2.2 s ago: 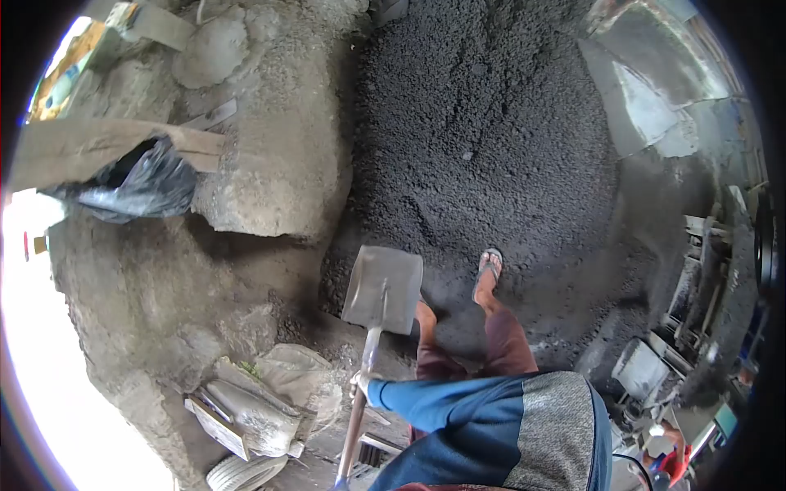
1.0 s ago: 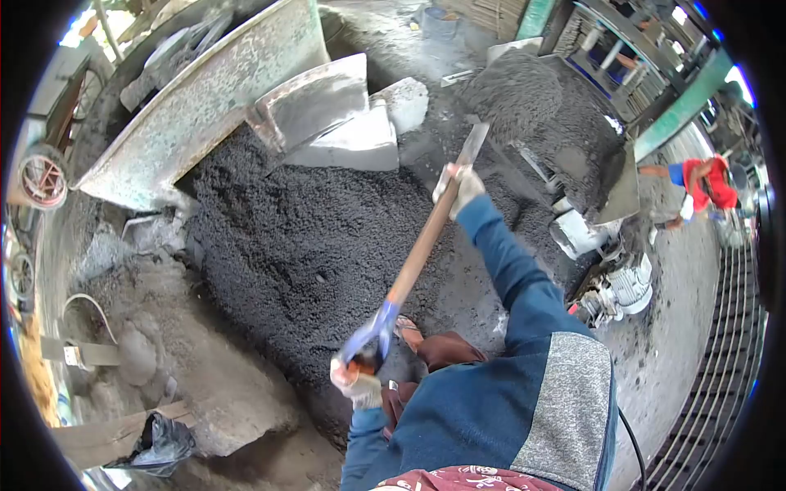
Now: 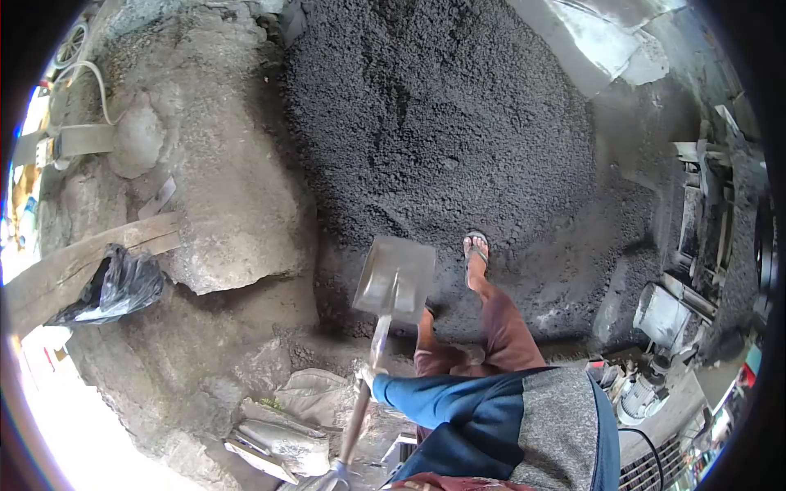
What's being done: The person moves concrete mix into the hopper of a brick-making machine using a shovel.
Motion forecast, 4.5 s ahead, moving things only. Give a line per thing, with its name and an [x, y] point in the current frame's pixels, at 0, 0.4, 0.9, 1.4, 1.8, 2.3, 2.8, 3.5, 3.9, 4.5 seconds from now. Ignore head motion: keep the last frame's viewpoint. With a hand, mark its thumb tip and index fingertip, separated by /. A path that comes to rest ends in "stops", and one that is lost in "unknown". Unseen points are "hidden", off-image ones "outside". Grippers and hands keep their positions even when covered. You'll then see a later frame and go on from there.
shovel with wooden shaft and blue D-handle: [373, 360] [432, 283] [581, 278] hidden [695, 393] [368, 354] [405, 219] [627, 263] hidden [627, 426]
left hand: [318, 436]/[327, 432] [346, 372]/[358, 377] [365, 371]/[389, 380] [638, 477]/[653, 471] [445, 463]/[462, 437] [310, 436]/[332, 429] [364, 360]/[378, 360] [373, 342]/[400, 354] unknown
right hand: [364, 360]/[364, 361] [435, 249]/[436, 253] [592, 239]/[591, 246] unknown

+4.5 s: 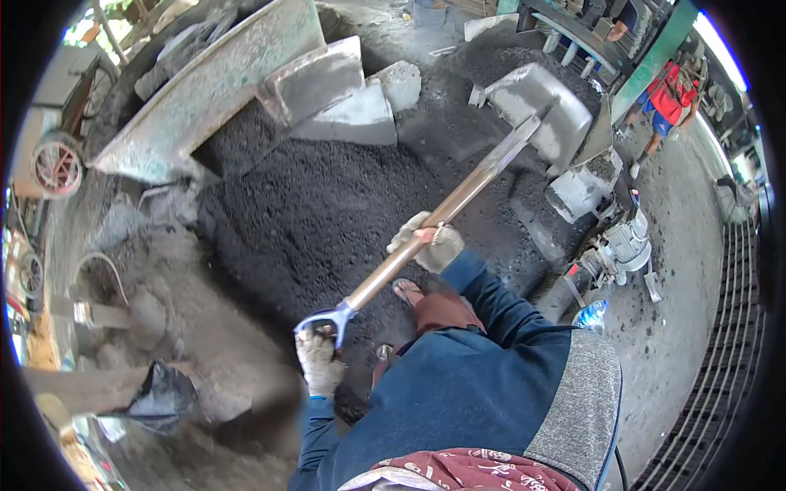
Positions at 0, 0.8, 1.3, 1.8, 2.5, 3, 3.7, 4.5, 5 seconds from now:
shovel with wooden shaft and blue D-handle: [445, 212] [502, 271] [526, 234] [501, 167] [487, 151] [494, 138] [512, 149] [545, 172] [502, 182]
left hand: [339, 351]/[332, 332] [486, 295]/[492, 282] [428, 264]/[430, 267] [356, 324]/[363, 326] [417, 313]/[419, 316] [397, 294]/[399, 298] [405, 285]/[407, 288] [395, 278]/[398, 281] [383, 269]/[388, 270]
right hand: [422, 233]/[419, 225] [492, 260]/[489, 263] [523, 235]/[522, 239] [500, 182]/[504, 188] [491, 161]/[491, 158] [500, 148]/[497, 143] [522, 161]/[521, 154] [555, 189]/[553, 187] [518, 199]/[513, 193]

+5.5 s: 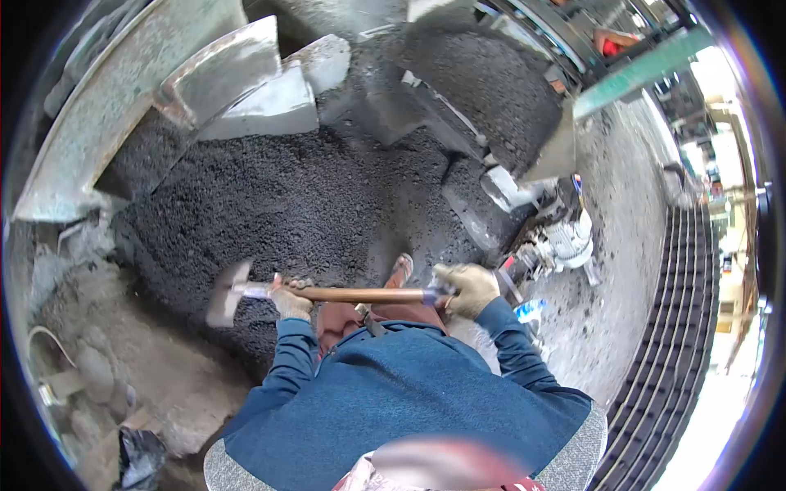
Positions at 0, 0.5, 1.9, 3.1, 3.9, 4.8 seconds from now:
shovel with wooden shaft and blue D-handle: [344, 295] [379, 340] [475, 273] [526, 141] [437, 271] [510, 158]
left hand: [274, 275]/[289, 282] [305, 311]/[321, 321] [511, 203]/[501, 217] [531, 89]/[532, 110] [465, 297]/[457, 298] [532, 127]/[529, 125]
right hand: [441, 301]/[437, 269] [492, 337]/[510, 320] [435, 414]/[430, 406] [515, 254]/[506, 250] [354, 432]/[355, 428] [474, 269]/[467, 268]

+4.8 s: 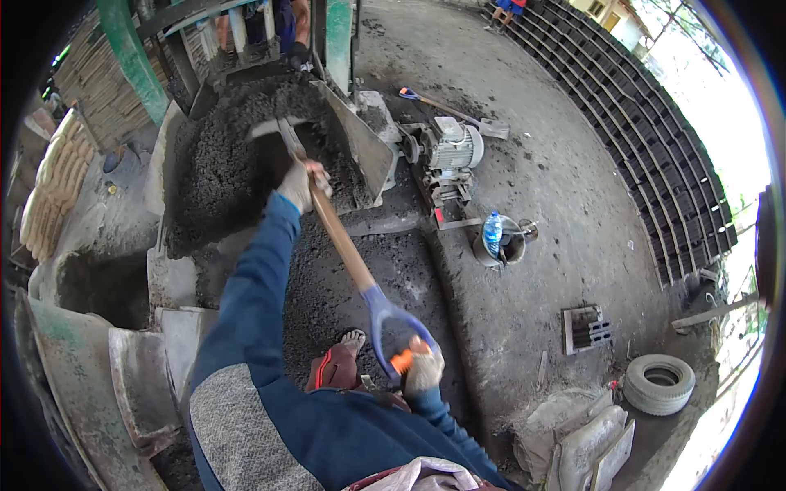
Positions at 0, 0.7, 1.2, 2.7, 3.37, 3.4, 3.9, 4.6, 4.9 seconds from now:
shovel with wooden shaft and blue D-handle: [336, 231] [466, 281] [301, 172] [377, 325] [424, 455] [425, 459] outside [480, 462] [428, 477]
left hand: [321, 166]/[317, 170] [373, 199]/[405, 219] [244, 183]/[284, 167] [411, 324]/[411, 326] [391, 457]/[395, 460] [392, 458]/[397, 461] outside [580, 455]/[576, 446] outside/[507, 486]
right hand: [418, 344]/[414, 345] [651, 380]/[664, 364] unknown

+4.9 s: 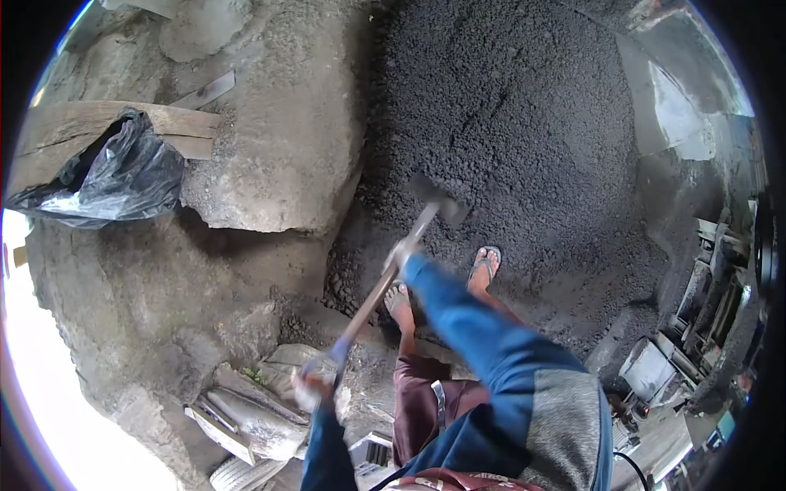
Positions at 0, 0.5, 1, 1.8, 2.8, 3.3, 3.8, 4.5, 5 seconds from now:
shovel with wooden shaft and blue D-handle: [386, 282] [495, 299] [736, 373] [371, 363] [666, 316] hidden [442, 347] [445, 316] [568, 332]
left hand: [295, 379]/[307, 382] [339, 361]/[361, 369] [662, 462]/[669, 436] [294, 430]/[304, 425] [476, 341]/[486, 355] outside/[627, 488] [335, 422]/[348, 419] [363, 394]/[373, 402] [395, 384]/[410, 398]
right hand: [392, 252]/[389, 257] [514, 267]/[517, 267] unknown

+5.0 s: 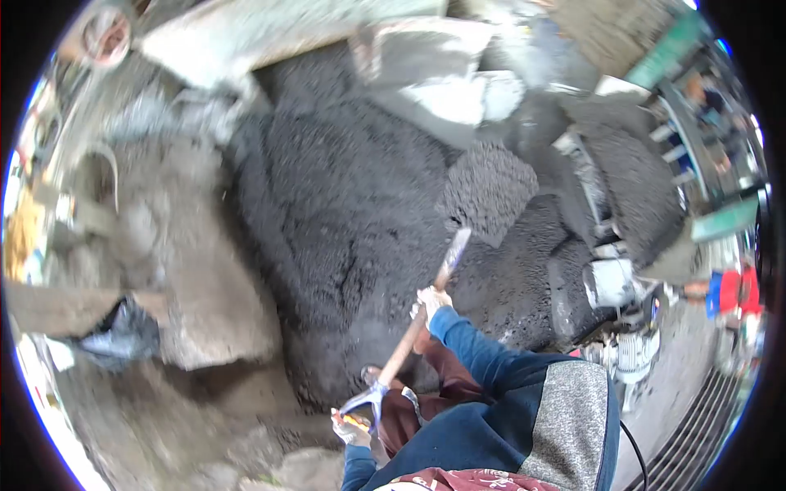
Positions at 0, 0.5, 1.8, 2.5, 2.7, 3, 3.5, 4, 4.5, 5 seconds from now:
shovel with wooden shaft and blue D-handle: [424, 313] [620, 141] [298, 418] [402, 415] [413, 390] [451, 405] [451, 380] [424, 392] [399, 401] [377, 382]
left hand: [329, 411]/[349, 418] [600, 229]/[588, 193] unknown
right hand: [419, 290]/[425, 292] [625, 117]/[624, 117] [400, 347]/[398, 355] [391, 406]/[388, 408] [448, 458]/[436, 448] [546, 378]/[536, 362] [537, 365]/[537, 359] [492, 385]/[493, 381] [460, 400]/[461, 396] [437, 361]/[439, 359]

